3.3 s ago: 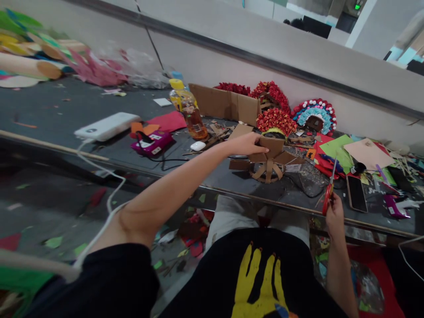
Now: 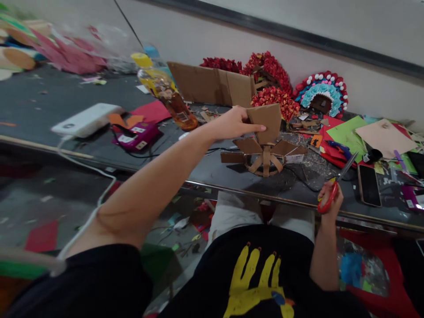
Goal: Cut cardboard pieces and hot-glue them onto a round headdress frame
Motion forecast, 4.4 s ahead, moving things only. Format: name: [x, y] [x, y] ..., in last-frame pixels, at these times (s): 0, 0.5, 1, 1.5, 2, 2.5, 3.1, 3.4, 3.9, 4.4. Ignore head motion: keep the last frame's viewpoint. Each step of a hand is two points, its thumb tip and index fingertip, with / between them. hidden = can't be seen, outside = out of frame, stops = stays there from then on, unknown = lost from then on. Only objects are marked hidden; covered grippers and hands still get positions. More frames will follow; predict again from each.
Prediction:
small brown cardboard piece: [266, 123] [267, 133] [267, 137] [267, 136] [270, 117] [284, 132] [288, 140] stops
red and yellow scissors: [333, 186] [332, 186] [329, 185] [326, 183] [305, 195] [296, 188] [295, 188] [296, 187] [298, 188] [299, 189]
left hand: [264, 131]/[254, 133] [265, 139]/[255, 142] [265, 141]/[262, 140] [265, 141]/[260, 141] [269, 117]/[272, 100] [286, 116]/[286, 110] [291, 121]/[290, 117] [288, 120]/[288, 116] [288, 125]/[289, 122] [287, 124]/[287, 118]
right hand: [328, 182]/[325, 187] [326, 180]/[325, 185] [323, 180]/[322, 183] [317, 180]/[319, 182] [297, 197]/[299, 190] [289, 195]/[286, 188] [285, 192]/[290, 191] [287, 191]/[289, 190] [286, 191]/[296, 195] [288, 193]/[293, 191]

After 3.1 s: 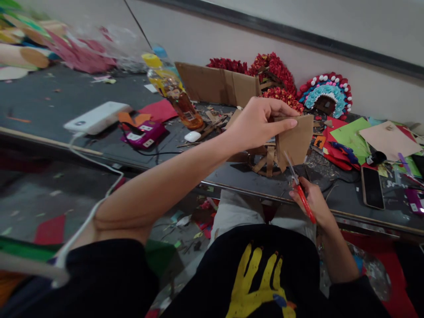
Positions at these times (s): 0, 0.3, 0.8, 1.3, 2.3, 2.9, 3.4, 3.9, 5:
small brown cardboard piece: [293, 140] [292, 140] [295, 142] [292, 141] [294, 150] [296, 151] [295, 148] [295, 147] [305, 132]
red and yellow scissors: [299, 188] [299, 187] [301, 189] [303, 189] [297, 191] [307, 189] [306, 185] [309, 185] [314, 167]
left hand: [297, 122]/[296, 118] [294, 121]/[294, 117] [294, 126]/[295, 123] [293, 125]/[293, 120] [294, 136]/[296, 134] [300, 139]/[293, 137] [296, 143]/[291, 141] [295, 142]/[288, 139] [307, 129]/[297, 128]
right hand: [289, 192]/[293, 192] [290, 191]/[293, 190] [289, 191]/[299, 196] [292, 193]/[296, 191] [287, 194]/[293, 197] [294, 192]/[301, 193] [297, 186]/[303, 188] [305, 183]/[306, 183] [304, 166]/[314, 171]

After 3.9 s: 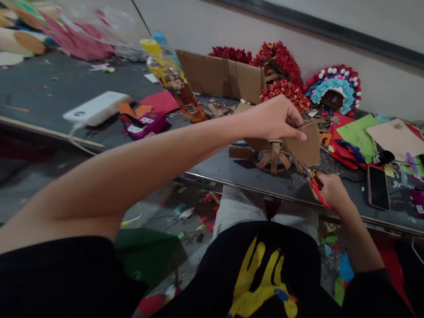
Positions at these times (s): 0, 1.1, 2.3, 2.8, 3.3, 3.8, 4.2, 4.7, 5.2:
small brown cardboard piece: [303, 145] [314, 129] hidden [326, 94] [314, 76] [317, 86] [315, 90] [320, 93] [318, 85]
red and yellow scissors: [313, 183] [321, 165] [315, 159] [320, 138] [317, 122] [316, 126] [314, 128] [315, 132] [315, 133]
left hand: [304, 140]/[296, 136] [317, 125]/[306, 124] unknown
right hand: [310, 182]/[311, 181] [310, 164]/[320, 170] [302, 158]/[310, 157] [309, 139]/[317, 144] [307, 121]/[319, 129] [306, 128]/[313, 131] [304, 132]/[312, 137] [305, 132]/[312, 138] [307, 139]/[315, 141]

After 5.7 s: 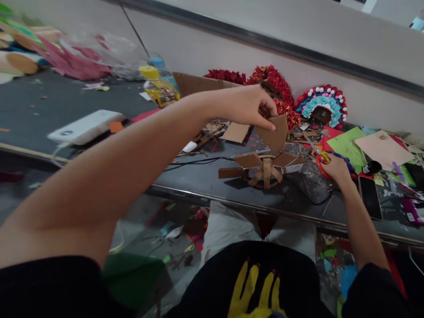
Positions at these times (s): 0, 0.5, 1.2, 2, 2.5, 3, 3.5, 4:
small brown cardboard piece: [274, 133] [269, 148] [268, 152] [286, 129] [285, 137] [281, 145] [282, 156] [282, 167]
red and yellow scissors: [319, 157] [318, 162] [315, 163] [312, 192] [302, 189] [299, 192] [299, 196] [296, 203]
left hand: [275, 130]/[272, 127] [269, 144]/[268, 140] [268, 149]/[269, 147] [288, 125]/[280, 122] [286, 131]/[281, 130] [284, 138]/[272, 140] unknown
right hand: [314, 160]/[322, 158] [312, 166]/[319, 162] [310, 167]/[317, 163] [306, 193]/[298, 182] [295, 191]/[287, 180] [287, 192]/[290, 195] [288, 196]/[289, 197] [287, 200]/[286, 203]

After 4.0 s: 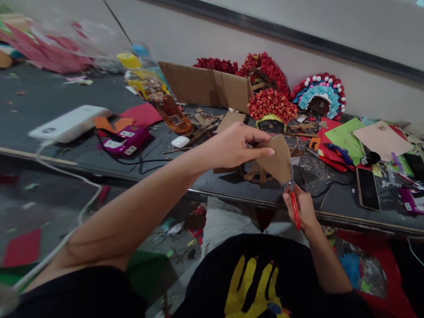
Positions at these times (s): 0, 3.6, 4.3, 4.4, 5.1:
small brown cardboard piece: [276, 159] [262, 144] [264, 136] [267, 134] [261, 147]
red and yellow scissors: [293, 196] [317, 187] [306, 197] [304, 199] [290, 210]
left hand: [274, 152]/[266, 156] [265, 141]/[265, 137] [266, 132]/[260, 131] [267, 131]/[261, 131] [258, 139]/[255, 142]
right hand: [284, 194]/[284, 196] [309, 186]/[307, 189] unknown

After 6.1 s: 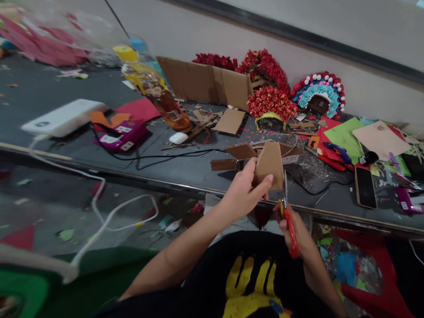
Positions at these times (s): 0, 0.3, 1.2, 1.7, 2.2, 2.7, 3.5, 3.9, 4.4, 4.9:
small brown cardboard piece: [270, 166] [269, 168] [277, 174] [276, 176] [275, 180] [275, 184] [272, 186] [273, 192] [269, 176] [258, 125]
red and yellow scissors: [288, 216] [287, 217] [292, 213] [290, 211] [288, 210] [289, 213] [285, 213] [286, 214] [307, 194] [318, 186]
left hand: [274, 176]/[265, 174] [272, 176]/[265, 174] [279, 185]/[272, 182] [278, 187]/[271, 184] [277, 190]/[270, 187] [278, 193]/[270, 192] [275, 196]/[268, 195] [277, 201]/[269, 200] [266, 185]/[259, 180] [260, 126]/[250, 127]
right hand: [277, 220]/[273, 214] [280, 221]/[275, 215] [284, 214]/[281, 212] [281, 211]/[280, 208] [278, 209]/[277, 209] [281, 208]/[279, 208] [277, 209]/[274, 206] [281, 212]/[276, 203] [297, 191]/[297, 196] [309, 184]/[312, 190]

